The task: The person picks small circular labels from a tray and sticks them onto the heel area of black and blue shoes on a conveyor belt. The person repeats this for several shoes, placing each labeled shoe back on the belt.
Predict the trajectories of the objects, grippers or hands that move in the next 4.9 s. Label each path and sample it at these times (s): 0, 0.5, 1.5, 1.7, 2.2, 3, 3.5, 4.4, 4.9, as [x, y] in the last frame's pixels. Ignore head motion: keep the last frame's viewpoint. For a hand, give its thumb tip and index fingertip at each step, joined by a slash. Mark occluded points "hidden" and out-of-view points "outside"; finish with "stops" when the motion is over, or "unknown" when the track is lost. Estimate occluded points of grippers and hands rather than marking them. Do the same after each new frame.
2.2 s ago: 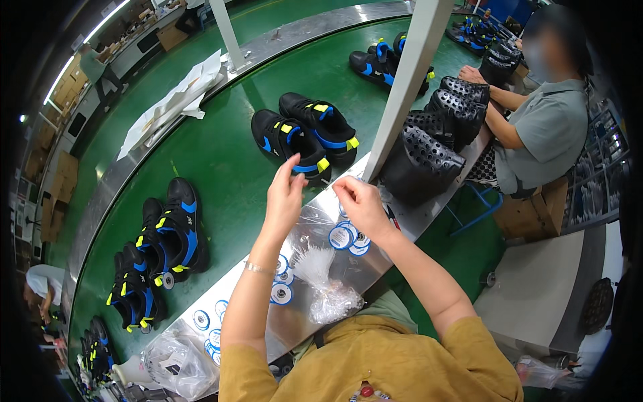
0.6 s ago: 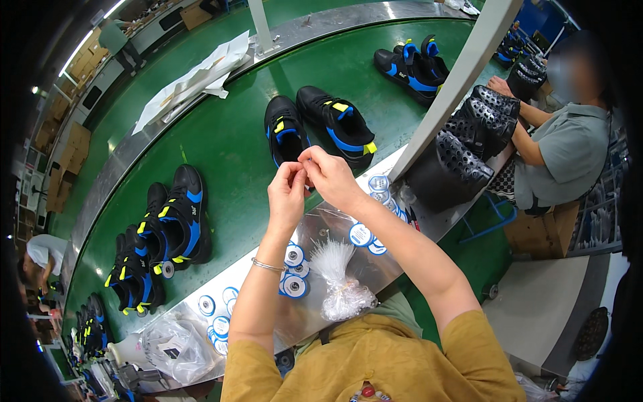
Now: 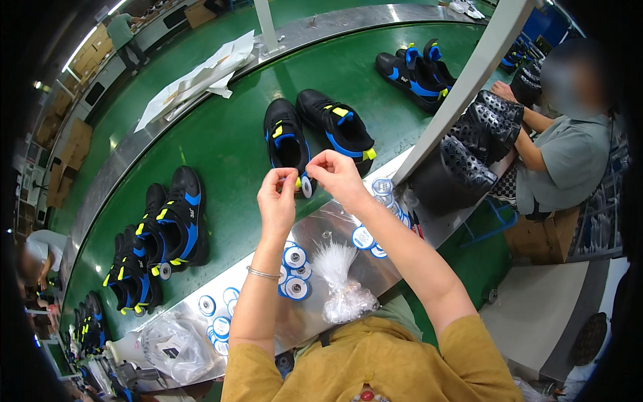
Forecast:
round blue and white tag: [306, 186] [300, 189] [292, 205] stops
thin clear plastic tag fastener: hidden hidden hidden hidden hidden [368, 234] [394, 195] [363, 221] [360, 222]
left hand: [294, 173]/[297, 174] [289, 182]/[289, 163] [278, 192]/[276, 180] [273, 205]/[271, 194] [314, 253]/[312, 244] [371, 271]/[368, 250] [375, 271]/[374, 251] [374, 262]/[376, 261] [306, 254]/[289, 243]
right hand: [308, 166]/[309, 166] [296, 172]/[298, 173] [317, 179]/[315, 180] [342, 203]/[342, 206] [349, 217]/[354, 218] [374, 232]/[375, 230] [396, 194]/[400, 173] [369, 220]/[363, 216] [366, 219]/[363, 222]

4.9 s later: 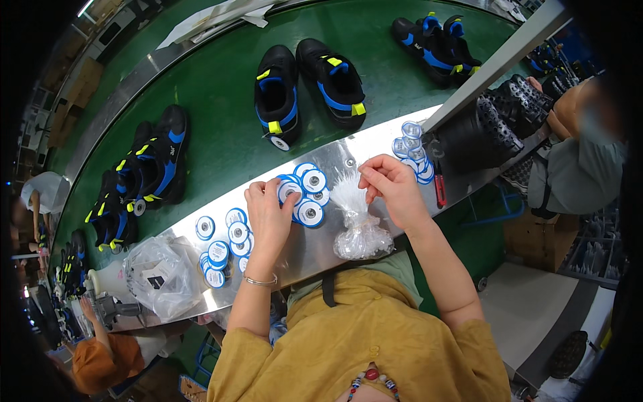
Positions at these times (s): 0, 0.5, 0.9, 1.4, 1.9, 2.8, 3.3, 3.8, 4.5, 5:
round blue and white tag: [288, 193] [283, 189] [275, 187] [311, 160] [338, 166] [376, 161] [458, 158] [461, 175] stops
thin clear plastic tag fastener: [358, 169] [355, 167] [350, 170] [320, 176] [330, 170] [351, 174] [420, 174] [437, 187] [442, 184] [443, 183]
left hand: [294, 195]/[277, 181] [280, 185]/[271, 182] [272, 183]/[268, 184] [296, 166]/[289, 166] [307, 167]/[311, 172] [343, 173]/[343, 169] [386, 201]/[387, 200] [400, 216]/[404, 213] [384, 217]/[387, 215] [387, 213]/[390, 211]
right hand: [365, 168]/[361, 170] [361, 167]/[356, 169] [354, 171]/[350, 173] [323, 177]/[325, 184] [333, 172]/[335, 173] [351, 184]/[351, 181] [422, 179]/[423, 178] [436, 187]/[437, 188] [442, 186]/[443, 186] [443, 185]/[444, 184]

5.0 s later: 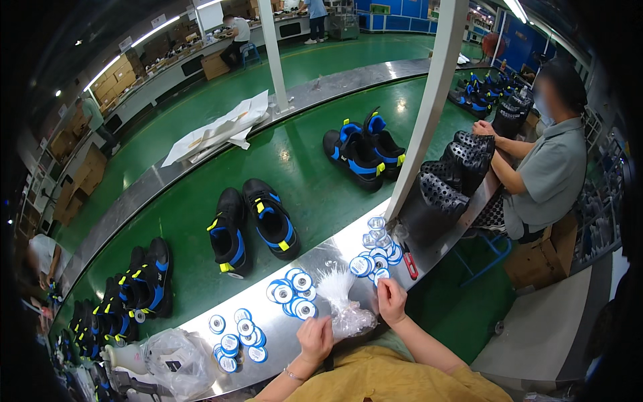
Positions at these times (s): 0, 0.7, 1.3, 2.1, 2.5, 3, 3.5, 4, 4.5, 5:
black and blue shoe: [354, 157] [354, 157] [354, 157] [354, 157] [354, 157] [354, 157] [354, 157] [354, 157] [328, 164] [321, 179]
round blue and white tag: [381, 276] [382, 274] [383, 272] [383, 271] [384, 271] [384, 270] [386, 270] [383, 268] [391, 250] hidden
thin clear plastic tag fastener: [380, 281] [381, 279] [382, 277] [383, 276] [383, 275] [383, 275] [386, 274] [383, 273] [386, 252] [354, 212]
right hand: [380, 283]/[381, 282] [381, 281]/[382, 280] [381, 279]/[382, 279] [382, 277]/[383, 277] [383, 277]/[383, 276] [382, 276]/[383, 276] [385, 275]/[385, 274] [383, 276]/[382, 274] [386, 256]/[386, 253] [358, 217]/[358, 215]

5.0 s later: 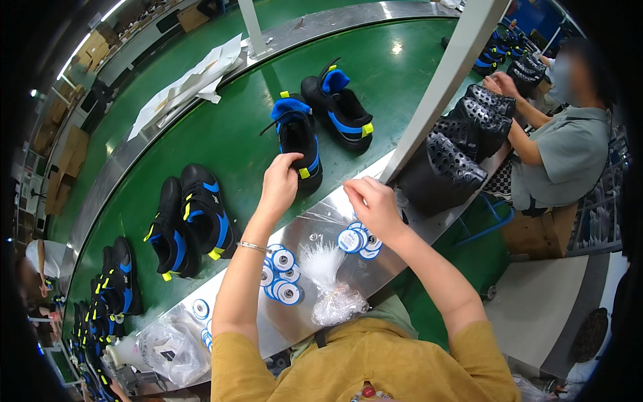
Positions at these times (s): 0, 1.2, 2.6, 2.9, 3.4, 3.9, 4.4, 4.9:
black and blue shoe: [298, 143] [260, 158] [260, 158] [260, 158] [260, 158] [255, 171] [246, 179] [241, 186]
round blue and white tag: hidden [304, 184] [292, 195] [290, 197] [282, 226] stops
thin clear plastic tag fastener: [343, 184] [291, 175] [278, 177] [277, 181] hidden hidden hidden hidden
left hand: [292, 168]/[295, 153] [274, 178]/[276, 175] [277, 187]/[277, 170] [276, 191]/[274, 171] [262, 183]/[259, 168] [252, 140]/[267, 122] [252, 174]/[262, 169] [263, 182]/[263, 176]
right hand: [348, 191]/[348, 187] [311, 172]/[307, 165] [280, 180]/[280, 179] [279, 183]/[281, 183] [278, 168]/[280, 168] [275, 148]/[273, 143] [266, 147]/[271, 145] [264, 149]/[268, 146]

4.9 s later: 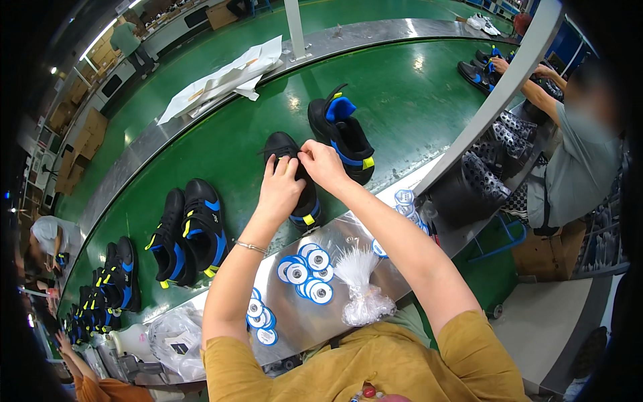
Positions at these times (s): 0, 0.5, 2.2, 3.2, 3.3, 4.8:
black and blue shoe: [293, 181] [285, 188] [291, 183] [260, 188] [260, 187] [241, 194]
black and blue shoe: [342, 136] [342, 136] [342, 136] [317, 146] [317, 148] [314, 174]
left hand: [297, 185]/[298, 180] [283, 187]/[256, 175] [301, 202]/[278, 172] [252, 193]/[242, 181] [250, 192]/[240, 181] [293, 174]/[297, 157]
right hand: [302, 152]/[305, 151] [283, 175]/[278, 161] [319, 182]/[308, 166] [325, 178]/[322, 164] [326, 180]/[323, 167] [319, 163]/[308, 163]

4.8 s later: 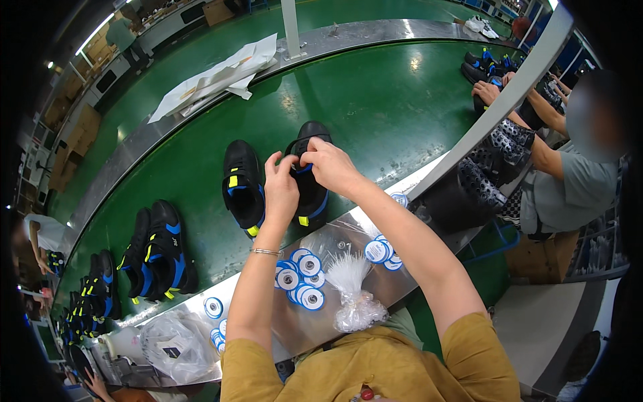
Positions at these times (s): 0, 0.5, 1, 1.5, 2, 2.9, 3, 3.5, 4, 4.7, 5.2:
black and blue shoe: [310, 175] [305, 177] [303, 178] [299, 178] [283, 181] [269, 186] [268, 185] [250, 188] [244, 199] stops
left hand: [289, 175]/[294, 157] [285, 182]/[285, 175] [281, 183]/[276, 166] [283, 180]/[286, 169] [255, 204]/[260, 191] [238, 213]/[241, 200] [237, 212]/[239, 200] [230, 184]/[229, 173] [283, 258]/[279, 245] [365, 291]/[360, 267] [290, 271]/[279, 262]
right hand: [316, 164]/[305, 164] [310, 167]/[299, 164] [291, 181]/[288, 176] [321, 155]/[327, 147] [298, 182]/[296, 175] [282, 206]/[284, 203] [280, 206]/[284, 202] [345, 214]/[347, 214] [369, 225]/[372, 224] [363, 216]/[361, 217] [372, 223]/[369, 226]

